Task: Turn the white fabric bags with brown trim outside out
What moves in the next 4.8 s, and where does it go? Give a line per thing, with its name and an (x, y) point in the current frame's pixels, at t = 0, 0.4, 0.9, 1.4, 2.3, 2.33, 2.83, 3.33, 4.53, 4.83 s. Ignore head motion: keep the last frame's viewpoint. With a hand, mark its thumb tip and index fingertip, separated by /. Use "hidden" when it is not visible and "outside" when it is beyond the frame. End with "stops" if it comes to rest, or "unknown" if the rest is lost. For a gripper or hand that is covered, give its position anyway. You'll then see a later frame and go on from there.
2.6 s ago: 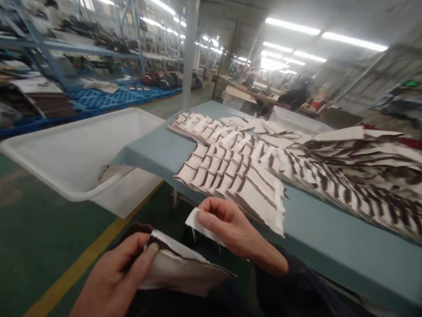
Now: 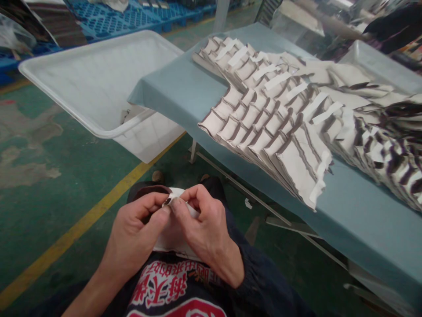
white fabric bag with brown trim: (170, 229) (175, 226) (178, 225) (160, 243) (182, 241) (183, 241) (188, 233) (186, 236) (179, 239) (180, 245)
small white fabric strip: (186, 204) (184, 204) (187, 214) (182, 227) (187, 241) (188, 241) (191, 233) (188, 237) (192, 250) (192, 263)
left hand: (170, 208)/(172, 215) (169, 206)/(174, 215) (169, 198)/(180, 208) (157, 204)/(167, 215) (164, 208)/(171, 217) (165, 208)/(170, 217) (170, 199)/(169, 206) (165, 204)/(182, 203) (162, 212)/(169, 224) (183, 215)/(166, 233)
right hand: (171, 200)/(177, 208) (173, 201)/(183, 211) (167, 193)/(188, 202) (167, 189)/(172, 180) (183, 210)/(195, 210) (183, 210)/(195, 209) (178, 208)/(193, 202) (183, 210)/(197, 217) (191, 220)/(186, 225) (191, 229)/(192, 233)

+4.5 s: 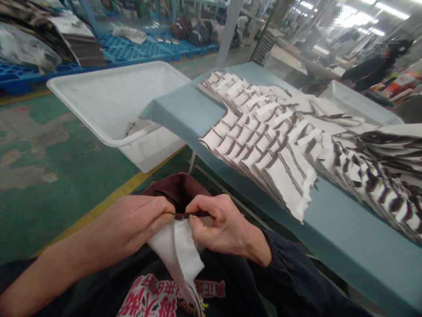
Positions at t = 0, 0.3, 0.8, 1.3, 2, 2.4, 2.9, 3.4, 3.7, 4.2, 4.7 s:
white fabric bag with brown trim: (177, 238) (179, 240) (183, 239) (181, 233) (178, 233) (158, 216) (158, 212) (155, 208) (160, 206) (127, 222) (122, 221)
small white fabric strip: (187, 248) (187, 256) (186, 255) (191, 241) (182, 231) (169, 203) (168, 198) (164, 199) (168, 193) (170, 221) (171, 250)
left hand: (163, 212)/(167, 225) (183, 213)/(166, 230) (181, 217)/(155, 233) (182, 216)/(163, 235) (178, 207)/(143, 223) (163, 188)/(139, 210) (160, 179)/(150, 204) (149, 191)/(142, 216) (155, 192)/(155, 216) (181, 236)/(178, 268) (165, 229)/(153, 254)
right hand: (189, 220)/(184, 225) (189, 226)/(189, 231) (186, 226)/(191, 233) (158, 226)/(196, 223) (172, 178)/(182, 195) (163, 204)/(183, 216) (165, 208)/(185, 220) (173, 198)/(174, 211) (163, 202)/(171, 212) (162, 249)/(174, 252) (147, 275)/(159, 243)

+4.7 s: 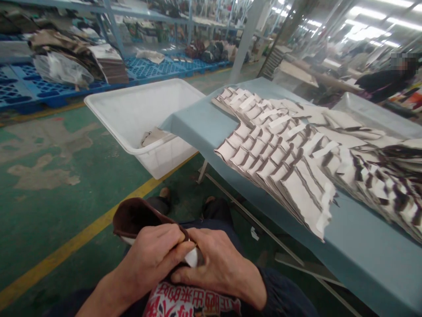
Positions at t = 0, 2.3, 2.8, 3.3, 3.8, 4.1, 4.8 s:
white fabric bag with brown trim: (229, 144) (229, 144) (217, 127) (150, 178) (195, 210) (204, 221) (208, 225)

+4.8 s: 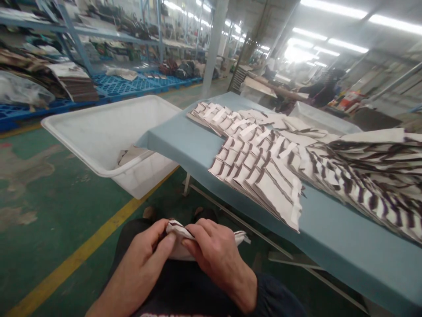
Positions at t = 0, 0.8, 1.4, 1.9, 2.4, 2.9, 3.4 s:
white fabric bag with brown trim: (191, 241) (176, 243) (171, 238) (172, 236) (170, 235) (173, 233) (173, 242)
left hand: (177, 229)/(180, 245) (182, 239)/(182, 251) (184, 239)/(182, 253) (183, 231)/(182, 253) (178, 232)/(183, 251) (177, 237)/(177, 257) (181, 243)/(178, 271)
right hand: (179, 237)/(183, 239) (169, 244)/(190, 238) (181, 239)/(191, 239) (180, 229)/(180, 229) (180, 225)/(181, 235) (182, 234)/(186, 232) (179, 244)/(180, 233)

